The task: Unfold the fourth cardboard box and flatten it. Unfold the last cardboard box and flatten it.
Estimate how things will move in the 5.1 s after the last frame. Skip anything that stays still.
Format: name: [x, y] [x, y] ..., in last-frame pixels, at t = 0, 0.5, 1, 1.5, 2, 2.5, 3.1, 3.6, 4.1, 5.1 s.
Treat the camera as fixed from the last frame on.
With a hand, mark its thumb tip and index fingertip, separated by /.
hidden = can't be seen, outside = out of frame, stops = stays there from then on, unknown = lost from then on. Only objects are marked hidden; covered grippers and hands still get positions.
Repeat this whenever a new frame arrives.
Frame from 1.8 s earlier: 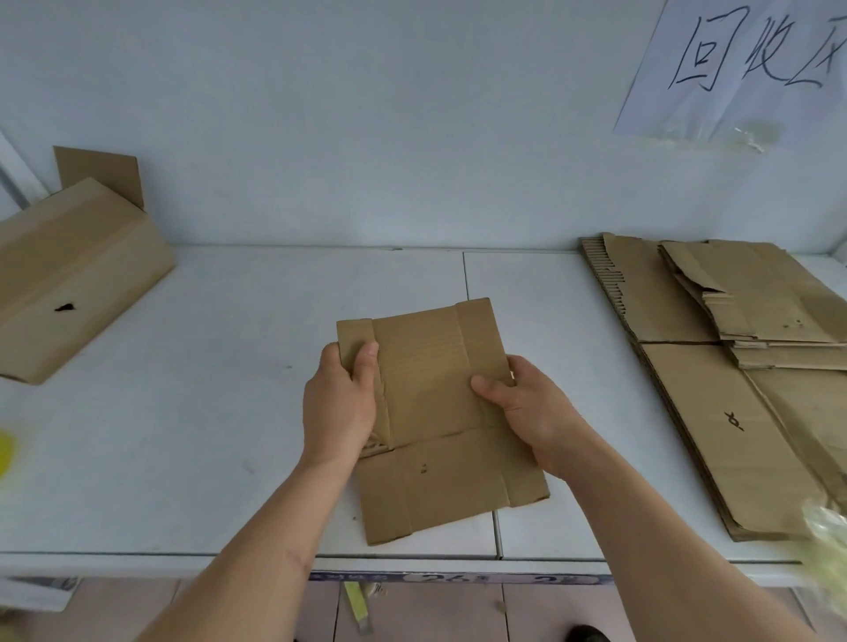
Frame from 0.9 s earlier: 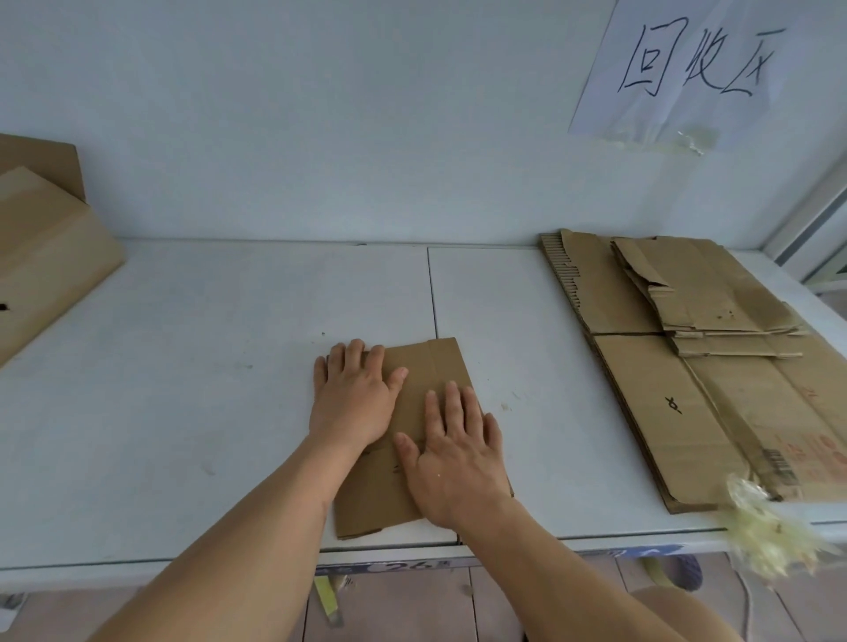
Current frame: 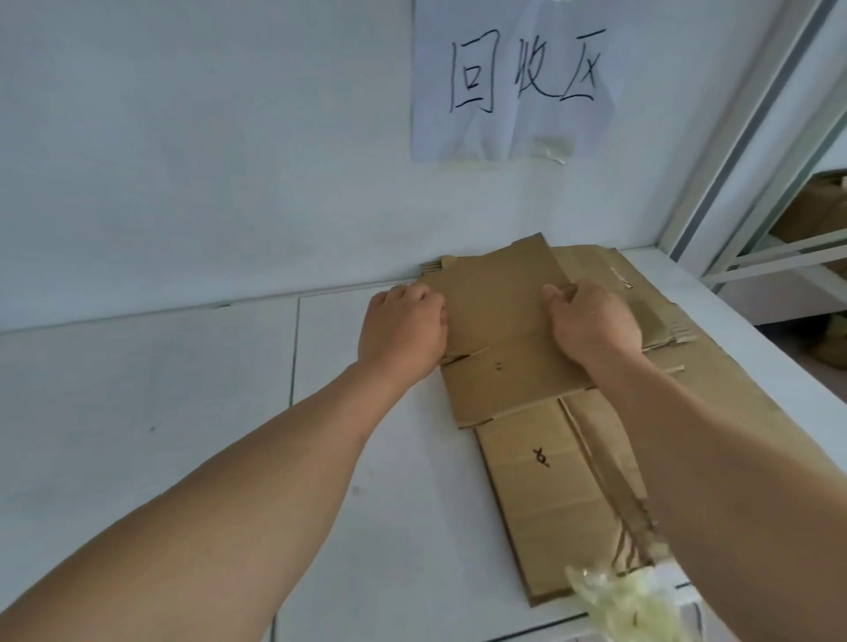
small flattened cardboard box: [510, 331] [588, 315] [563, 309] stops
cardboard box with white labels: outside outside outside outside outside outside [57, 484] [38, 487] [72, 521] [151, 453]
left hand: [442, 308]/[436, 315] [545, 292]/[525, 294] [395, 324]/[381, 331] outside outside outside outside outside outside [79, 590]/[75, 590]
right hand: [558, 281]/[574, 301] [631, 285]/[642, 304] [478, 290]/[485, 289] outside/[33, 403] outside outside [93, 543]/[165, 447] [118, 461]/[130, 451] [101, 468]/[165, 508] [200, 443]/[171, 484]

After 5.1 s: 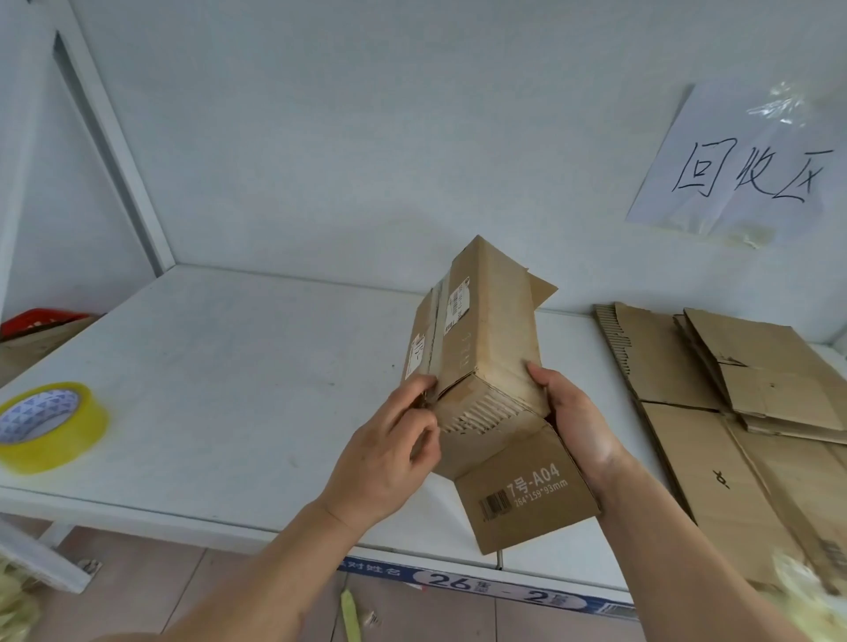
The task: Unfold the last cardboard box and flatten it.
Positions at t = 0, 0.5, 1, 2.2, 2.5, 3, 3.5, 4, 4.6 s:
cardboard box with white labels: [479, 364] [434, 398] [449, 405] [450, 414] [445, 413] [426, 408] [435, 401] [432, 398] [457, 412]
strip of clear packing tape: [437, 331] [439, 365] [461, 356] [542, 356] [498, 360] [517, 353] [573, 353] [560, 368] [819, 507]
left hand: [439, 428]/[429, 429] [442, 407]/[437, 413] [465, 429]/[439, 408] [424, 478]/[418, 434] [474, 459]/[428, 419] [434, 451]/[414, 412] [460, 425]/[420, 390] [468, 446]/[437, 382] [523, 431]/[479, 385]
right hand: [527, 363]/[491, 386] [476, 406]/[462, 393] [486, 377]/[480, 403] [585, 350]/[572, 343] [471, 372]/[482, 381] [541, 346]/[528, 346] [581, 341]/[574, 332] [559, 352]/[559, 354] [792, 490]/[789, 487]

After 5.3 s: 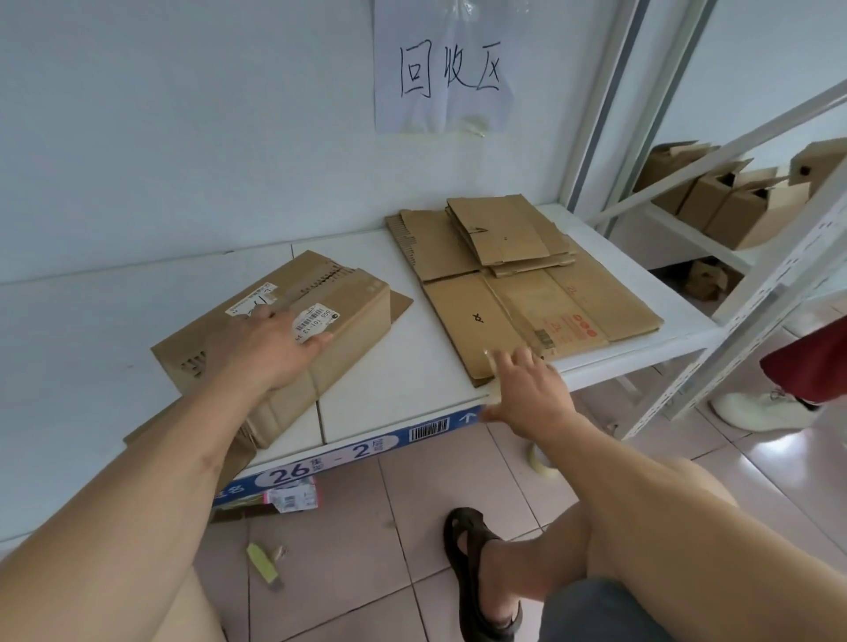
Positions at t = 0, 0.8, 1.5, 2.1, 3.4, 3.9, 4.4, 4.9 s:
cardboard box with white labels: [278, 344] [259, 340] [276, 342] [256, 316] [184, 325] [178, 320] [161, 323] [164, 320]
left hand: [331, 329]/[293, 308] [255, 324]/[226, 286] [160, 301]/[164, 274] [250, 361]/[222, 313] [319, 432]/[269, 382] [186, 379]/[148, 320] outside/[37, 292] [6, 279]/[21, 285]
right hand: [473, 411]/[496, 353] [482, 348]/[500, 320] [271, 363]/[324, 304] [340, 256]/[321, 285] [214, 375]/[241, 281] [255, 346]/[238, 276] [252, 345]/[222, 283] [183, 278]/[228, 256]

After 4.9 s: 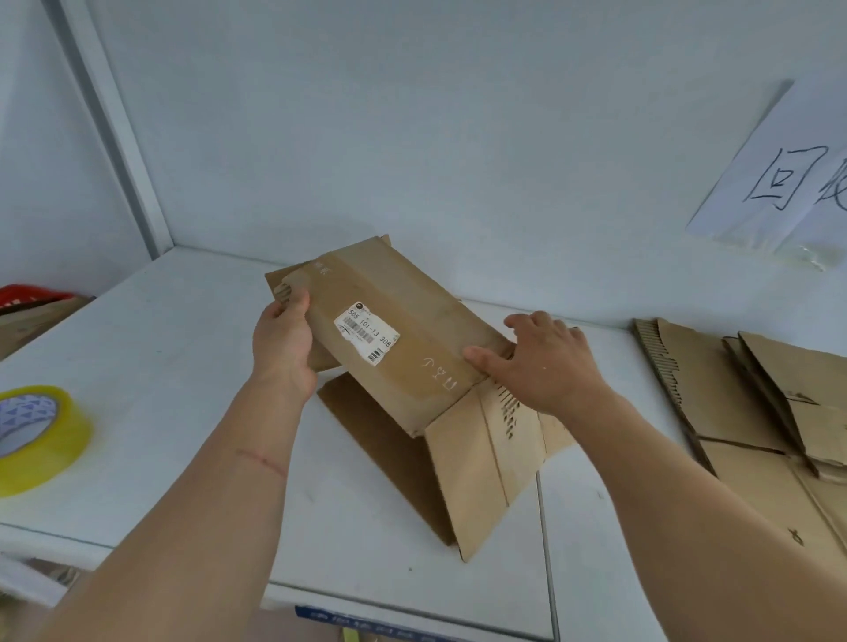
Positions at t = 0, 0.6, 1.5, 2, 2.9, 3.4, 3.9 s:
cardboard box with white labels: [417, 377] [425, 426] [440, 448] [441, 454] [799, 442] [804, 457] [826, 454]
left hand: [310, 287]/[314, 294] [351, 327]/[338, 338] [430, 380]/[393, 346] [422, 394]/[370, 372] [720, 337]/[686, 352] [742, 376]/[706, 394] [754, 364]/[705, 376]
right hand: [465, 347]/[498, 328] [459, 356]/[503, 353] [458, 451]/[493, 415] [499, 423]/[543, 423] outside outside outside

